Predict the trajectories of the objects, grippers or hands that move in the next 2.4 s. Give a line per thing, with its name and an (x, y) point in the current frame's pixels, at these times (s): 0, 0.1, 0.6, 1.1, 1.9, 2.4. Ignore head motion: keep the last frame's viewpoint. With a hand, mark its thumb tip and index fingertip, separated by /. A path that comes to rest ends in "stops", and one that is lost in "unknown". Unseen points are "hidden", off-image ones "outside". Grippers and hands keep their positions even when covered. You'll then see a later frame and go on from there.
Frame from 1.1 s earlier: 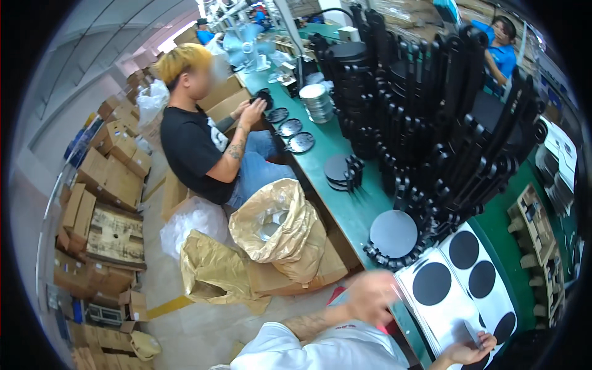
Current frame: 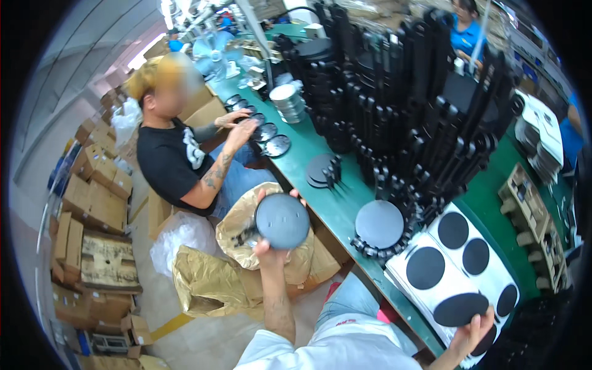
round black base with hinged arm: (282, 221) (298, 257) (399, 305) (417, 303) (415, 300) (419, 301)
round black adhesive pad: (461, 310) (445, 308) (415, 314) (419, 310) stops
left hand: (272, 242)/(267, 185) (273, 281)/(282, 211) (390, 283)/(402, 263) (382, 333)/(411, 258) stops
right hand: (475, 318)/(482, 305) (465, 314)/(470, 298) (437, 311)/(445, 308) (438, 306)/(445, 306) stops

